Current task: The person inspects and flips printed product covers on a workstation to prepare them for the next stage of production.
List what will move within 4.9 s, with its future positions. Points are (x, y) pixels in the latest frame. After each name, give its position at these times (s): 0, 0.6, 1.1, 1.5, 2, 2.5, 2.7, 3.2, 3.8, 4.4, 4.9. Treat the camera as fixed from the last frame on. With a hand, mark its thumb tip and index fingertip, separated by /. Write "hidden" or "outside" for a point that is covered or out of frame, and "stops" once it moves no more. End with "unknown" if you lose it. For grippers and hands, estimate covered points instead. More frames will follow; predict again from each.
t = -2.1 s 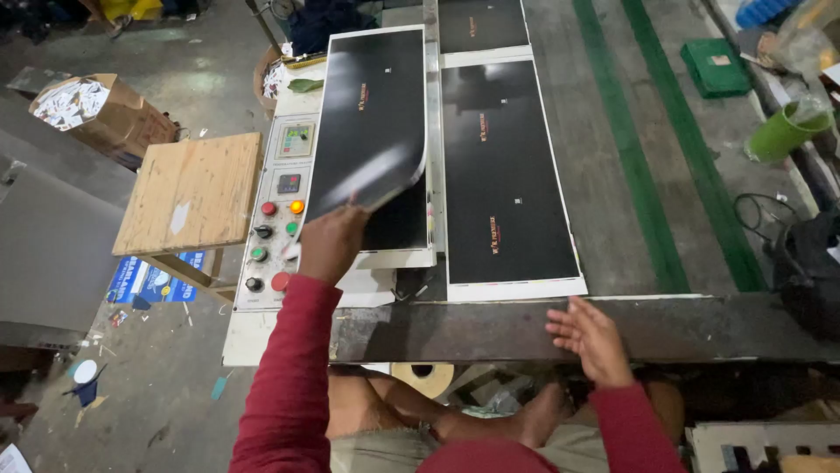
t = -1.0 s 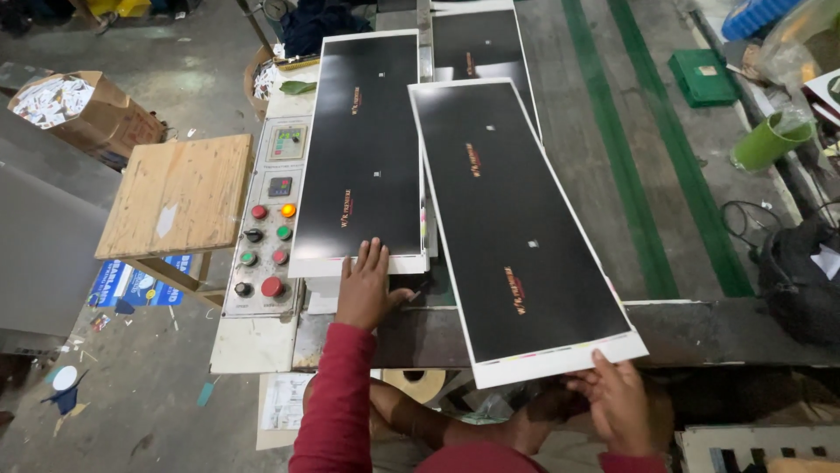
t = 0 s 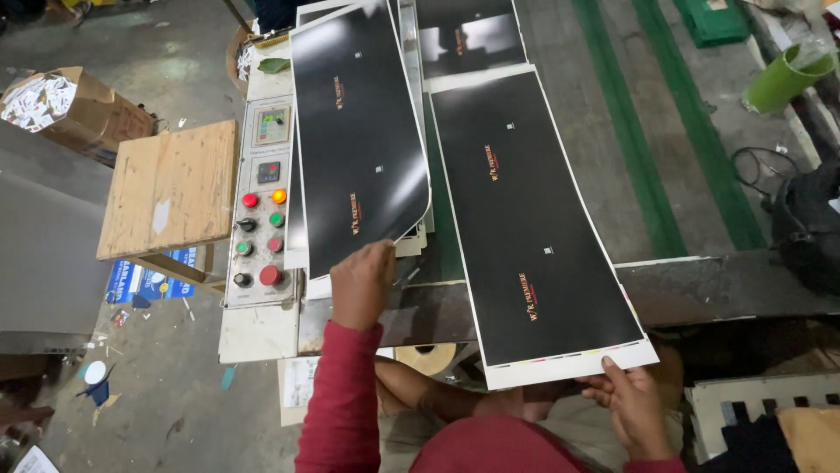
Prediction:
black printed cover sheet: (525, 213) (467, 183) (423, 9) (423, 9) (423, 9) (423, 9) (423, 9) (423, 9) (423, 9) (423, 9) hidden
black printed cover sheet: (360, 138) (342, 153) (345, 162) (402, 180) (495, 197) (524, 221) (522, 222) (511, 225) (483, 178) (418, 29) (418, 29)
black printed cover sheet: hidden (322, 15) (322, 15) (322, 15) (322, 15) (349, 127) (353, 138) (357, 145) (356, 156) (402, 191) (473, 199)
left hand: (392, 249)/(390, 247) (394, 257)/(390, 258) (433, 271)/(429, 262) (489, 323)/(487, 298) (409, 268)/(373, 224) (376, 234)/(373, 228) (377, 235)/(375, 237) (369, 253)/(370, 254) (375, 260)/(374, 259) (491, 322)/(487, 301) (402, 252)/(390, 228)
right hand: (607, 357)/(596, 357) (553, 296)/(547, 294) (538, 303)/(532, 291) (512, 305)/(501, 305) (611, 331)/(603, 325) (614, 357)/(602, 354) (610, 357)/(599, 353) (595, 358)/(586, 356) (557, 277)/(550, 279) (508, 314)/(499, 317) (596, 314)/(589, 309)

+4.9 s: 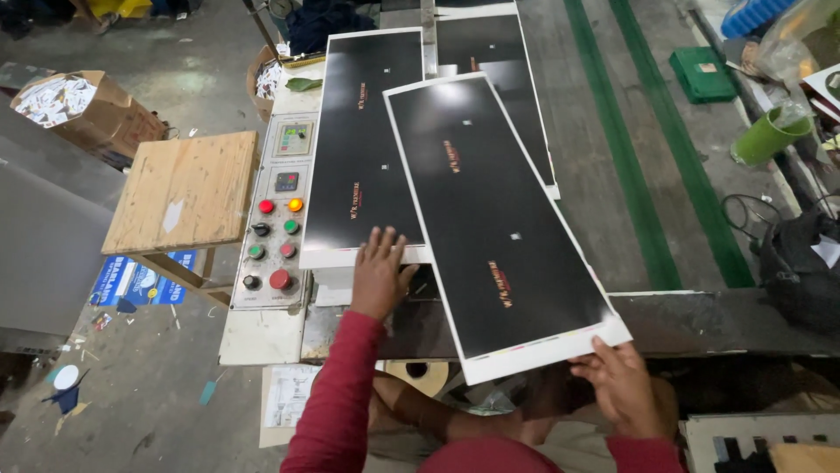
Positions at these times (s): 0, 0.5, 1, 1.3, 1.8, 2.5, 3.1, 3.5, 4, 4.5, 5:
black printed cover sheet: (491, 217) (531, 242) (545, 240) (539, 242) (509, 196) (483, 44) stops
black printed cover sheet: (361, 142) (367, 143) (376, 131) (394, 171) (380, 197) (424, 221) (520, 233) (542, 256) (549, 254) (514, 229) (483, 52)
black printed cover sheet: hidden hidden hidden (388, 45) (388, 45) (388, 45) (388, 45) (375, 133) (375, 139) (375, 142) (371, 145)
left hand: (414, 265)/(404, 240) (396, 261)/(388, 241) (373, 208)/(371, 210) (406, 258)/(401, 261) (421, 283)/(417, 281) (507, 351)/(507, 334) (397, 263)/(384, 222) (385, 235)/(380, 231) (378, 218)/(372, 226) (401, 264)/(390, 258) (379, 237)/(381, 240)
right hand: (598, 339)/(591, 334) (633, 378)/(624, 372) (627, 383)/(617, 378) (614, 387)/(604, 379) (564, 308)/(559, 307) (528, 342)/(505, 335) (627, 361)/(621, 355) (638, 388)/(632, 382) (627, 391)/(621, 391) (577, 358)/(567, 355) (569, 299)/(561, 297)

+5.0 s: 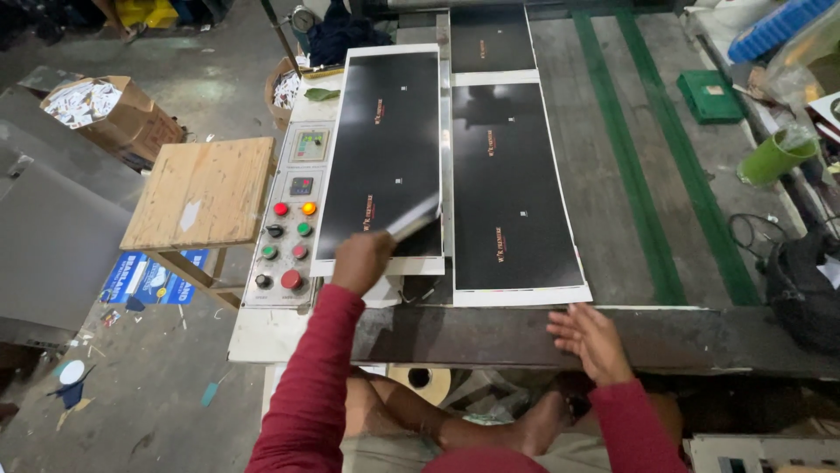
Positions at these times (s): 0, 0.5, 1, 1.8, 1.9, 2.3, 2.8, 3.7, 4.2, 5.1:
black printed cover sheet: (385, 151) (421, 181) (478, 214) (553, 256) (553, 254) (538, 249) (509, 202) (496, 76) stops
black printed cover sheet: hidden (353, 157) (353, 157) (402, 131) (409, 136) (413, 175) (382, 185) (486, 199) (540, 249) (532, 251)
black printed cover sheet: hidden hidden hidden hidden hidden (384, 59) (384, 59) (384, 59) (384, 59) (388, 183)
left hand: (389, 241)/(390, 244) (479, 303)/(482, 286) (430, 281)/(434, 269) (375, 206)/(376, 205) (383, 219)/(385, 215) (419, 283)/(416, 280) (415, 288)/(413, 284) (493, 332)/(494, 311) (403, 268)/(393, 237) (424, 281)/(421, 278)
right hand: (575, 308)/(566, 307) (517, 339)/(510, 325) (572, 336)/(565, 332) (633, 402)/(624, 403) (629, 400)/(620, 400) (607, 394)/(599, 389) (565, 318)/(559, 319) (568, 338)/(560, 333) (639, 387)/(633, 382) (622, 399)/(613, 393)

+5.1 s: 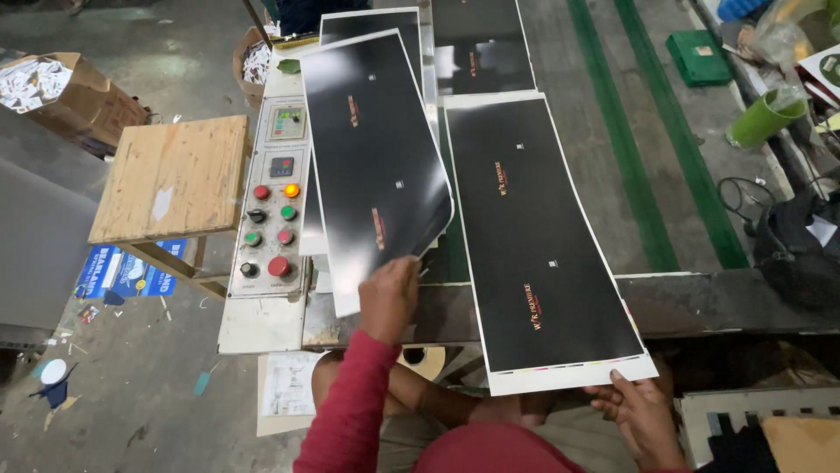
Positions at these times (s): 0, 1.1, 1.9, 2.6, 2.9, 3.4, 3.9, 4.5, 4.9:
black printed cover sheet: (533, 234) (512, 24) (512, 24) (512, 24) (512, 24) (512, 24) (512, 24) (512, 24) hidden
black printed cover sheet: (375, 164) (404, 186) (527, 229) (542, 235) (542, 233) (529, 218) (510, 165) (497, 24) (497, 24)
black printed cover sheet: (370, 22) (370, 22) (370, 22) (382, 120) (391, 147) (399, 159) (395, 163) (458, 197) (529, 203)
left hand: (417, 265)/(414, 263) (468, 306)/(466, 294) (401, 255)/(387, 217) (392, 217)/(391, 219) (416, 256)/(414, 253) (416, 263)/(413, 260) (417, 265)/(415, 260) (523, 346)/(522, 321) (399, 240)/(395, 223)
right hand: (616, 372)/(606, 366) (542, 319)/(537, 303) (636, 365)/(631, 353) (641, 378)/(635, 372) (641, 376)/(635, 370) (590, 356)/(586, 348) (568, 277)/(562, 275) (533, 327)/(523, 321) (615, 340)/(610, 333)

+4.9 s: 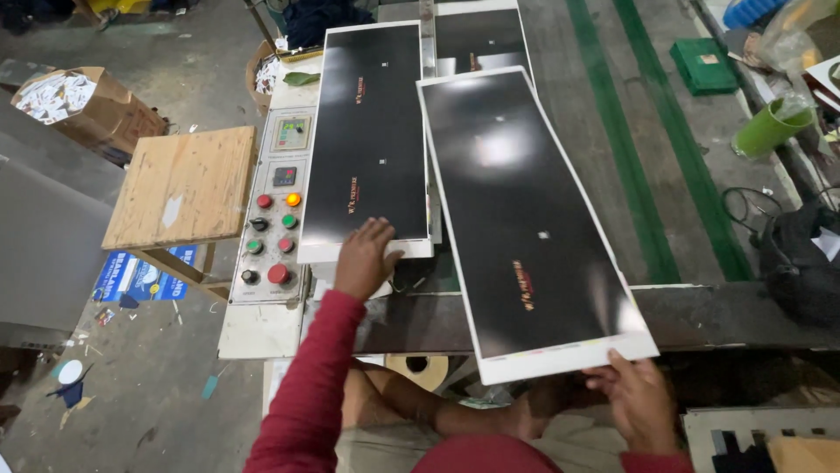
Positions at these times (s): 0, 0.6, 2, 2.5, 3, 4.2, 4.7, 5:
black printed cover sheet: (522, 213) (549, 253) (505, 193) (473, 36) stops
black printed cover sheet: (370, 135) (375, 118) (375, 204) (405, 206) (490, 209) (541, 244) (502, 214) (489, 187)
black printed cover sheet: hidden hidden (329, 142) (329, 142) (329, 142) (384, 162) (366, 186) (354, 195)
left hand: (396, 248)/(392, 232) (369, 209)/(367, 209) (412, 292)/(412, 286) (474, 320)/(472, 308) (420, 259)/(425, 250) (412, 266)/(411, 265) (420, 285)/(417, 282) (423, 288)/(421, 283)
right hand: (613, 351)/(608, 344) (645, 401)/(638, 394) (556, 291)/(552, 288) (512, 336)/(508, 321) (578, 333)/(571, 324) (623, 387)/(613, 382) (558, 334)/(552, 330) (550, 288)/(544, 287)

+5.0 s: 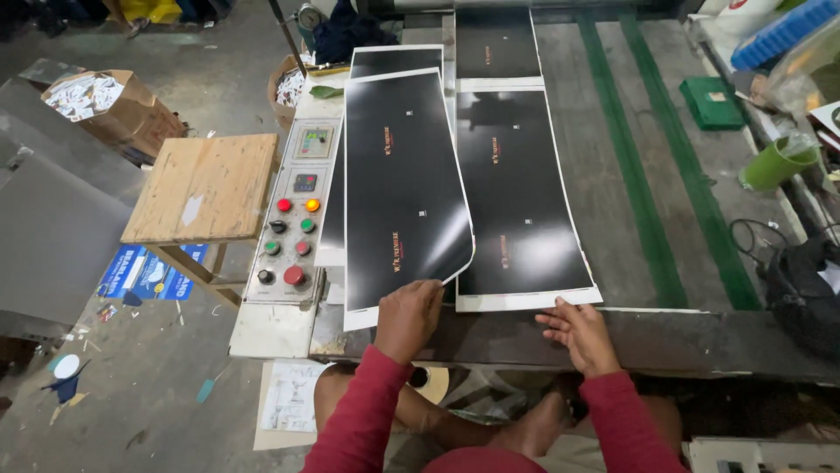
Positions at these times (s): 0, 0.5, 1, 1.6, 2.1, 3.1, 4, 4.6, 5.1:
black printed cover sheet: (516, 194) (506, 52) (506, 52) (506, 52) (506, 52) (506, 52) hidden hidden hidden
black printed cover sheet: (403, 187) (452, 215) (512, 237) (545, 265) (548, 260) (511, 68) stops
black printed cover sheet: (394, 60) (394, 60) (394, 60) (394, 126) (405, 168) (410, 185) (520, 230) (555, 268) (551, 262)
black printed cover sheet: hidden hidden hidden hidden (403, 52) (403, 52) (403, 52) (399, 135) (425, 161)
left hand: (440, 291)/(438, 287) (511, 354)/(512, 333) (416, 263)/(408, 228) (384, 198)/(383, 199) (421, 268)/(421, 262) (435, 294)/(434, 283) (421, 256)/(415, 231) (399, 223)/(397, 220) (432, 258)/(433, 255)
right hand: (560, 303)/(554, 303) (518, 351)/(506, 344) (614, 373)/(606, 366) (645, 420)/(638, 410) (638, 413)/(627, 407) (574, 320)/(572, 307) (607, 364)/(597, 357) (644, 416)/(634, 408) (631, 408)/(622, 399)

